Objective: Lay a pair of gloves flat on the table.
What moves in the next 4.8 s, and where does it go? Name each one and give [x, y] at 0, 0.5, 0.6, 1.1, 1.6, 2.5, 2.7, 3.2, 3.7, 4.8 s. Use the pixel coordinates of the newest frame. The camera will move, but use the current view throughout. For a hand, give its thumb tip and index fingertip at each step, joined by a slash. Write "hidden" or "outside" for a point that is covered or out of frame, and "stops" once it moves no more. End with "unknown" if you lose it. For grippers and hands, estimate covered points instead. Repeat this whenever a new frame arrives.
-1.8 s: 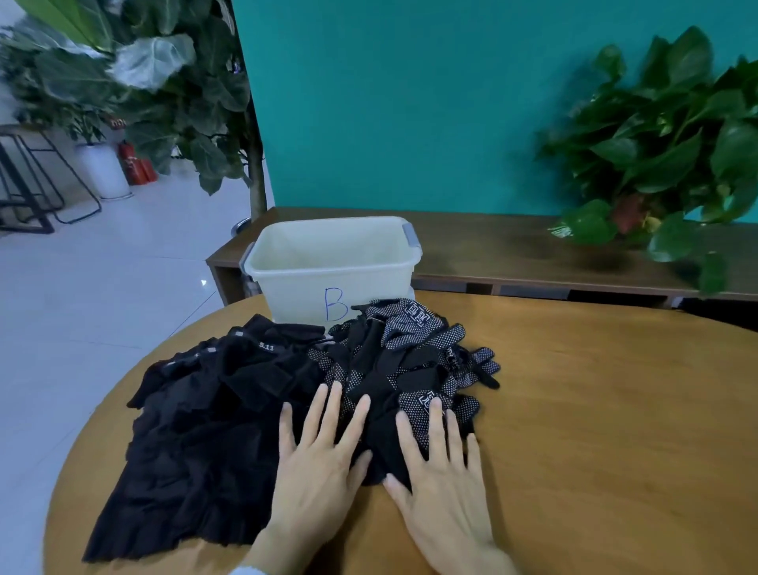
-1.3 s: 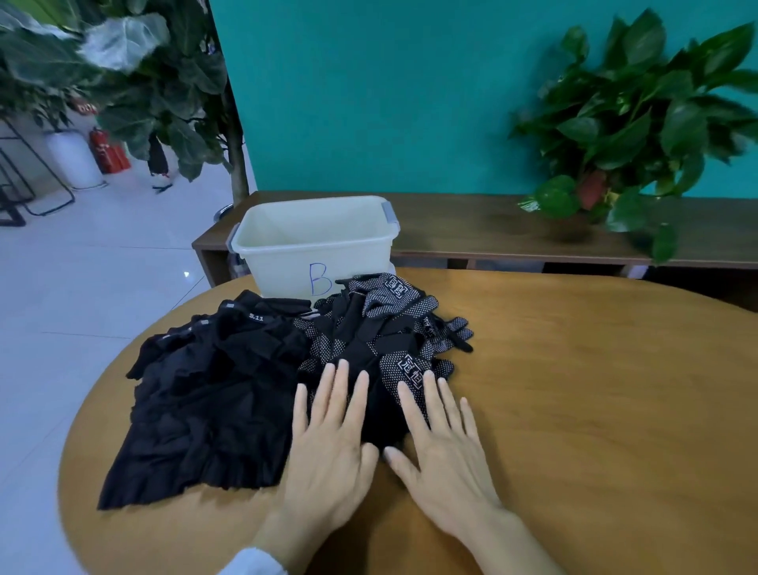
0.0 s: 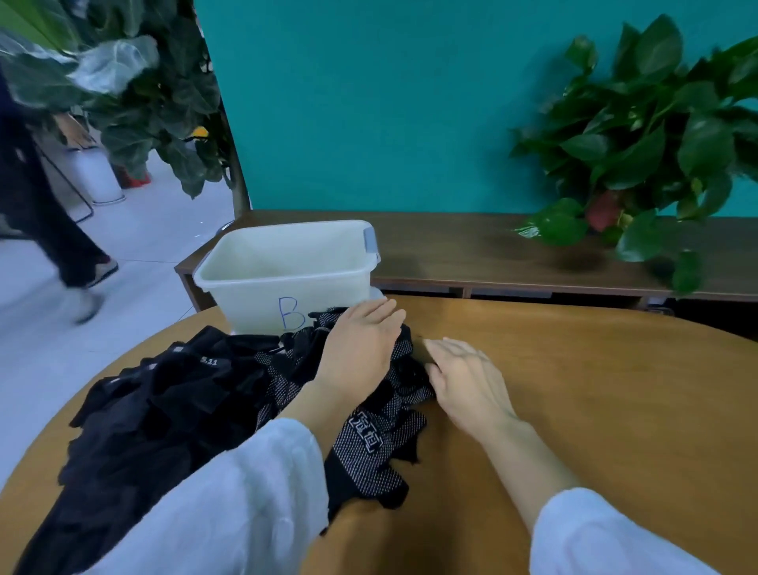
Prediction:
black dotted work glove: [400, 340] [358, 319] [360, 317] [366, 317] [414, 376] [577, 566] [560, 460] [561, 441] outside outside
left hand: [384, 340]/[392, 321] [400, 358]/[396, 323] [397, 360]/[392, 330] [395, 359]/[395, 341] [408, 360]/[419, 359] [547, 457]/[540, 494] [545, 391]/[533, 395] [546, 442]/[549, 437] outside outside/[456, 523]
right hand: [433, 359]/[423, 338] [400, 346]/[399, 312] [400, 343]/[396, 314] [414, 353]/[414, 356] [453, 374]/[448, 357] [619, 485]/[658, 533] [594, 405]/[636, 438] [593, 450]/[600, 448] outside outside/[519, 503]

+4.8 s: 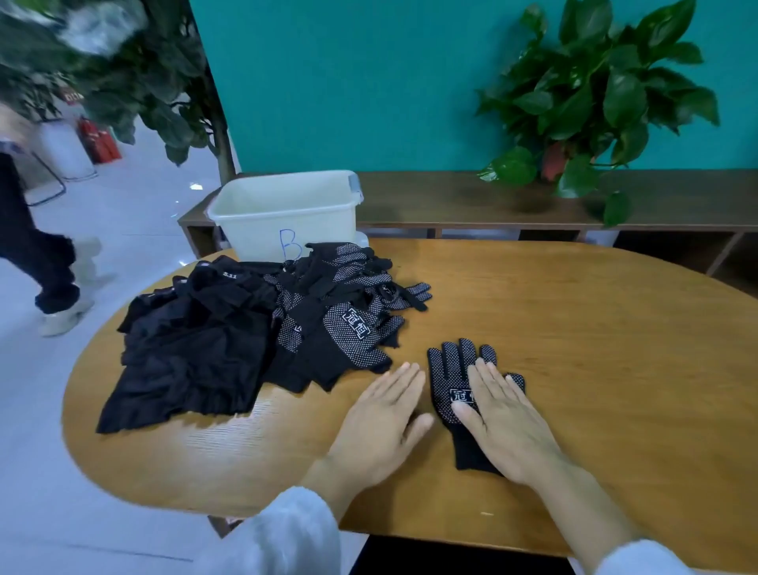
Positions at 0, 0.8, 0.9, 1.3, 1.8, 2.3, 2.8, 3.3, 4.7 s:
black dotted work glove: [352, 330] [352, 330] [352, 330] [337, 351] [360, 418] [458, 391] [561, 309] [607, 325] [578, 401]
left hand: [433, 411]/[423, 367] [306, 368]/[319, 341] [309, 367]/[319, 340] [307, 392]/[317, 380] [339, 335]/[308, 364] [427, 321]/[415, 342] [542, 277]/[545, 270] [584, 334]/[591, 322] [565, 417]/[556, 374]
right hand: [462, 398]/[467, 354] [336, 381]/[328, 361] [338, 371]/[328, 360] [326, 387]/[309, 382] [380, 323]/[374, 347] [480, 312]/[475, 335] [593, 270]/[596, 274] [632, 329]/[639, 322] [592, 420]/[576, 371]

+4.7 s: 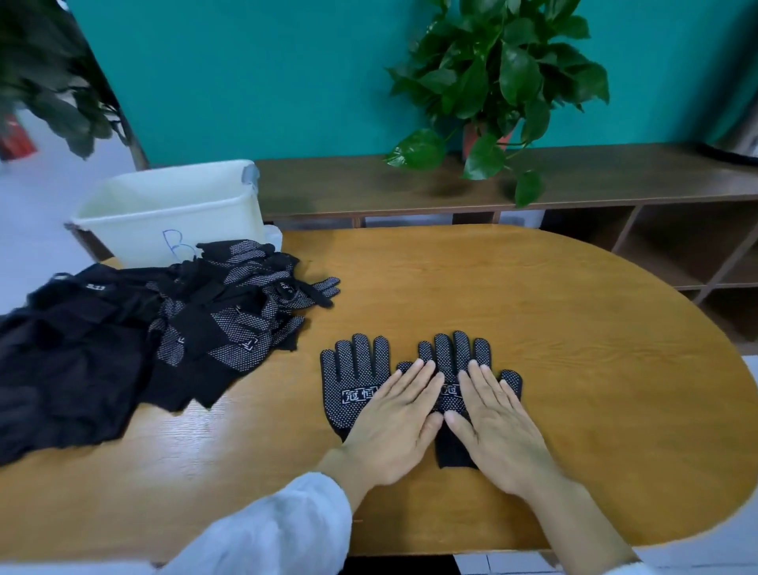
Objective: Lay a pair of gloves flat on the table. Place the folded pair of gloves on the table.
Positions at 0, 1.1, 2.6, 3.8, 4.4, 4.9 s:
black dotted work glove: hidden [204, 305] [144, 369] [327, 381] [472, 317] [476, 290]
left hand: [443, 410]/[443, 364] [181, 350]/[192, 319] [115, 320]/[118, 324] [311, 334]/[317, 320] [458, 283]/[441, 279] [465, 277]/[454, 273]
right hand: [460, 412]/[464, 359] [216, 371]/[206, 335] [172, 309]/[175, 329] [348, 337]/[337, 303] [495, 281]/[513, 292] [492, 279]/[514, 286]

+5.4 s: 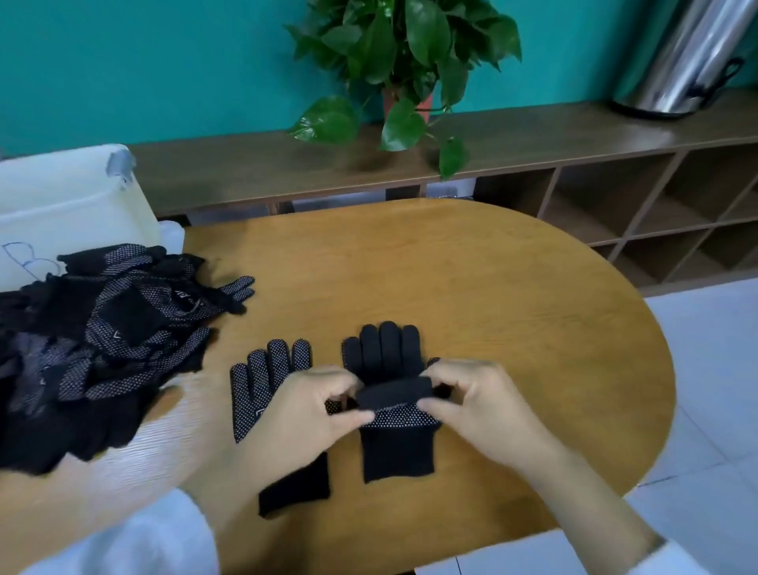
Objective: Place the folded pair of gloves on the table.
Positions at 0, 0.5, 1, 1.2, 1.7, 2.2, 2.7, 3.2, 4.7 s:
black dotted work glove: [390, 369] [390, 395] [387, 336] [382, 264] [384, 306] [387, 394] [387, 361] [392, 305] [394, 399]
left hand: [376, 413]/[368, 412] [356, 437]/[370, 433] [361, 330]/[362, 324] [360, 248]/[349, 243] [361, 312]/[357, 306] [355, 426]/[369, 418] [361, 382]/[378, 372] [370, 304]/[374, 297] [357, 437]/[385, 434]
right hand: [417, 402]/[426, 397] [439, 464]/[412, 439] [412, 323]/[409, 326] [408, 247]/[407, 245] [409, 308]/[406, 306] [444, 455]/[411, 421] [425, 389]/[410, 363] [417, 293]/[405, 289] [461, 439]/[428, 417]

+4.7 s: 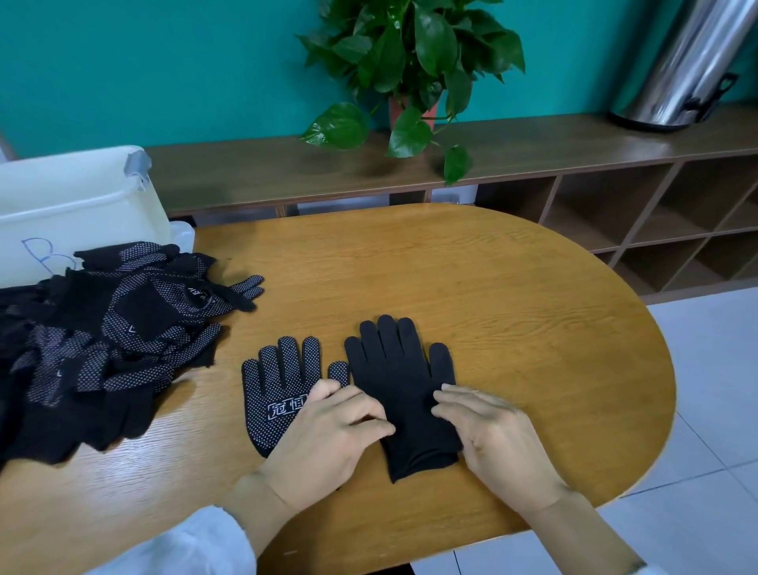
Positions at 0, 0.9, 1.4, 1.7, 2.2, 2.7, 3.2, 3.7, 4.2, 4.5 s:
black dotted work glove: [424, 468] hidden hidden hidden [405, 450] [387, 359] [388, 351] [406, 308] [412, 283] [421, 285]
black dotted work glove: [403, 395] [397, 361] [398, 361] [398, 376] [395, 386] [387, 353] [386, 345] [404, 303] [411, 279] [418, 281]
left hand: [366, 431]/[394, 428] [389, 368]/[382, 318] [396, 442]/[398, 387] [386, 443]/[392, 422] [378, 480]/[379, 383] [362, 375]/[358, 361] [378, 397]/[371, 360] [406, 346]/[401, 304] [412, 314]/[405, 277] [357, 340]/[342, 299]
right hand: [467, 435]/[435, 413] [406, 362]/[411, 318] [407, 421]/[410, 362] [409, 451]/[414, 390] [434, 423]/[425, 385] [405, 360]/[417, 350] [391, 388]/[395, 352] [413, 337]/[411, 296] [416, 305]/[418, 272] [373, 335]/[377, 291]

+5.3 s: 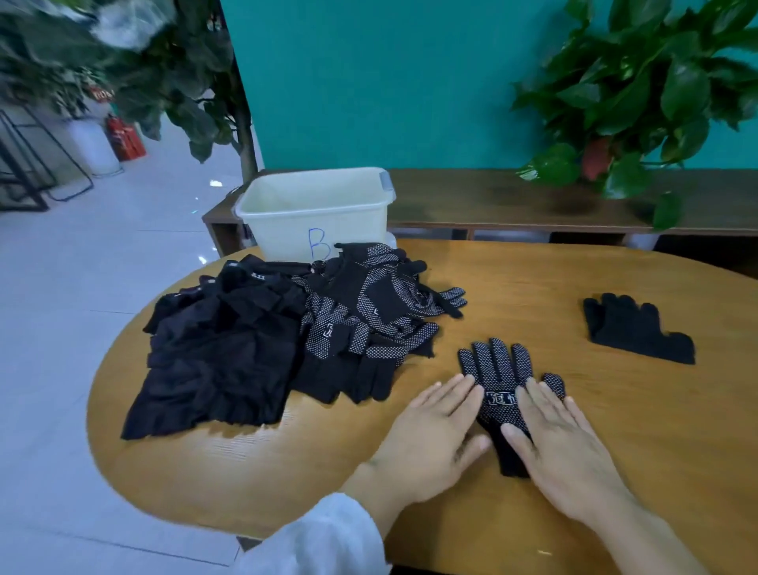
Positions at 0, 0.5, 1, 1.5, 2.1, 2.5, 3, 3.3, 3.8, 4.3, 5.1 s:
black dotted work glove: [393, 298] [393, 298] [388, 298] [384, 296] [393, 382] [413, 377] [449, 343] [448, 355] [458, 351] [508, 331] [516, 304]
left hand: [486, 431]/[478, 377] [317, 342]/[329, 323] [363, 303]/[375, 294] [362, 323]/[367, 322] [378, 313]/[363, 336] [399, 333]/[360, 358] [432, 311]/[403, 307] [448, 313]/[449, 293] [454, 300]/[467, 285] [503, 285]/[495, 281] [508, 285]/[499, 281]
right hand: [516, 422]/[517, 374] [410, 352]/[399, 343] [374, 320]/[392, 317] [382, 314]/[366, 309] [418, 301]/[435, 322] [445, 319]/[462, 345] [462, 289]/[456, 296] [459, 283]/[452, 283] [494, 309]/[506, 265] [545, 292]/[558, 287] [539, 288]/[552, 287]

